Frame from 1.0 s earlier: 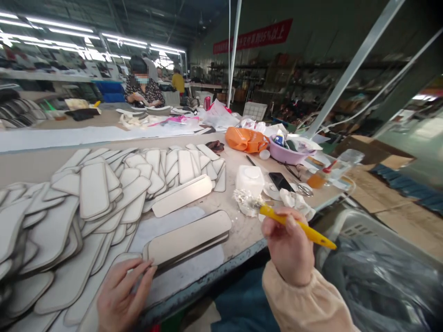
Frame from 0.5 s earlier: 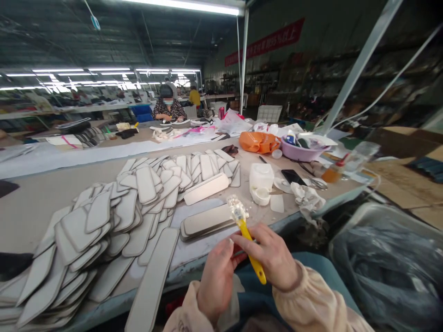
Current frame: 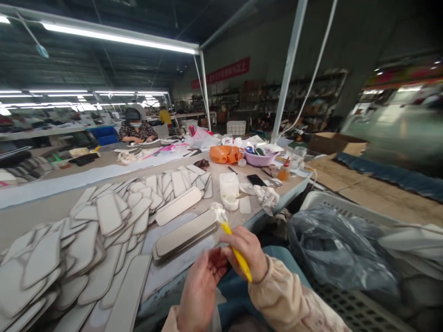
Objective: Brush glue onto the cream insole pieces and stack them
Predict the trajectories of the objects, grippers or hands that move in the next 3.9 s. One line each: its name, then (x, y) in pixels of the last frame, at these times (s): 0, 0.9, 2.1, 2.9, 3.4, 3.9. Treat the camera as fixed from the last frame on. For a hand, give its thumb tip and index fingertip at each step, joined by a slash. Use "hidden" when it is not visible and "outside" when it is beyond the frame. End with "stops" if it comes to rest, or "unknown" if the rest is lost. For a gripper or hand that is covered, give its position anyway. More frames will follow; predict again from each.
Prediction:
yellow-handled glue brush: (230, 238) (328, 214) (264, 245) (266, 242) (283, 231) (276, 244)
crumpled white rag: (267, 196) (272, 193) (248, 248) (255, 277) (253, 261) (250, 251)
left hand: (207, 253)/(219, 252) (268, 192)/(267, 193) (251, 229)/(252, 225) (253, 247)/(251, 254) (251, 240)/(249, 241) (249, 239)/(247, 239)
right hand: (226, 253)/(220, 242) (335, 217)/(326, 213) (264, 259)/(254, 248) (277, 239)/(272, 242) (299, 230)/(293, 227) (278, 243)/(269, 240)

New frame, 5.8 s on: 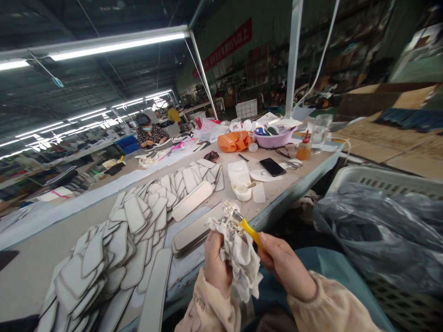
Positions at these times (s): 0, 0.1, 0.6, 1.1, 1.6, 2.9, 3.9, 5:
yellow-handled glue brush: (253, 234) (252, 231) (248, 237) (248, 237) (249, 234) (248, 233) (248, 237) (245, 242)
crumpled white rag: (239, 252) (239, 249) (237, 251) (234, 252) (235, 248) (238, 253) (236, 258) (232, 265)
left hand: (231, 230)/(232, 231) (231, 228)/(232, 230) (227, 227)/(229, 232) (224, 222)/(227, 234) (226, 221)/(230, 227) (231, 229)/(232, 240) (233, 245)/(231, 241) (225, 249)/(223, 243)
right hand: (260, 235)/(262, 258) (257, 240)/(253, 246) (256, 251)/(247, 230) (256, 241)/(256, 260) (254, 243)/(245, 241) (254, 240)/(248, 233) (255, 239)/(250, 245) (251, 242)/(244, 248)

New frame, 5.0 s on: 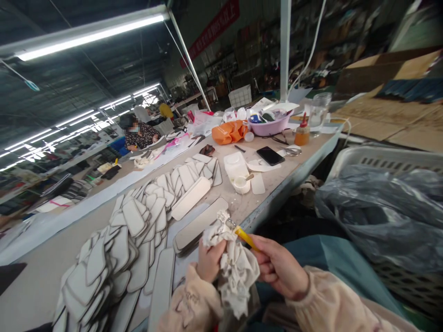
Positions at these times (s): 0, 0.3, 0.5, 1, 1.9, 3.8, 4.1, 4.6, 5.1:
yellow-handled glue brush: (246, 238) (268, 207) (265, 213) (255, 226) (257, 219) (249, 223) (253, 219) (249, 226) (245, 232)
crumpled white rag: (234, 261) (239, 255) (243, 251) (241, 241) (231, 247) (235, 238) (237, 236) (222, 227) (220, 235)
right hand: (251, 239)/(245, 244) (269, 213)/(262, 214) (275, 212)/(262, 214) (262, 228)/(253, 233) (268, 234)/(262, 212) (266, 236)/(253, 223) (268, 231)/(256, 218) (266, 239)/(252, 225) (262, 243)/(248, 230)

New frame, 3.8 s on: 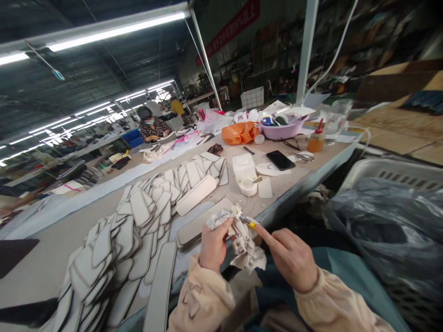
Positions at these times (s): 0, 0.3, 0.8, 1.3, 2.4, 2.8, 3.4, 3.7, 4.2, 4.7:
yellow-handled glue brush: (255, 226) (258, 222) (254, 229) (250, 235) (262, 230) (267, 223) (260, 226) (259, 235) (252, 240) (259, 229)
crumpled white rag: (240, 240) (242, 237) (226, 227) (223, 235) (229, 226) (231, 226) (224, 226) (227, 226) (218, 229) (219, 225)
left hand: (233, 219)/(233, 217) (232, 220)/(231, 215) (235, 226)/(231, 219) (228, 229)/(224, 230) (234, 222)/(226, 217) (233, 224)/(228, 221) (232, 226)/(225, 215) (236, 223)/(232, 213) (214, 219)/(206, 218) (229, 229)/(218, 220)
right hand: (271, 241)/(259, 226) (273, 237)/(262, 222) (271, 244)/(258, 228) (267, 247)/(253, 233) (272, 234)/(260, 236) (274, 234)/(265, 238) (268, 235)/(256, 235) (265, 248)/(255, 234) (264, 253)/(252, 247) (267, 240)/(255, 234)

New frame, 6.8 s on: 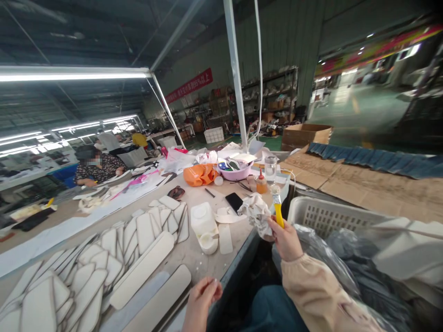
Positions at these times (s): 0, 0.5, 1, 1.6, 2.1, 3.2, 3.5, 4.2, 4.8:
yellow-handled glue brush: (278, 211) (249, 215) (241, 233) (215, 251) (210, 242) (207, 238) (205, 244) (194, 251) (130, 330)
crumpled white rag: (258, 213) (238, 220) (234, 222) stops
right hand: (269, 219)/(270, 221) (244, 221)/(245, 222) (240, 251)/(241, 239) (219, 259)/(224, 250) (211, 241)/(216, 241) (200, 244)/(203, 240) (201, 250)/(202, 247) (194, 249)/(196, 243) (131, 319)/(139, 319)

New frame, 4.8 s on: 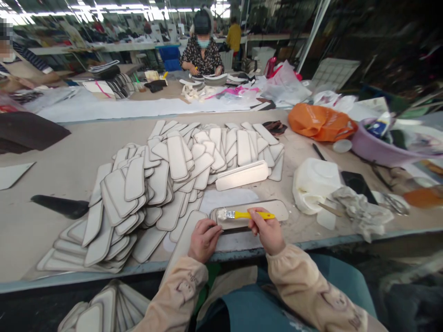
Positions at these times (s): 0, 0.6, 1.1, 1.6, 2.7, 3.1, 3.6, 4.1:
yellow-handled glue brush: (246, 215) (288, 211) (276, 219) (272, 220) (303, 213) (312, 219) (252, 222) (317, 210)
left hand: (219, 231)/(223, 228) (219, 231)/(223, 228) (219, 231)/(222, 229) (219, 231)/(222, 229) (219, 231)/(222, 228) (219, 231)/(222, 229) (220, 231)/(222, 230) (214, 217)/(214, 213)
right hand: (252, 211)/(250, 213) (292, 207)/(290, 210) (283, 214)/(279, 215) (275, 216)/(273, 219) (303, 208)/(299, 210) (316, 214)/(312, 216) (258, 217)/(255, 219) (331, 210)/(323, 210)

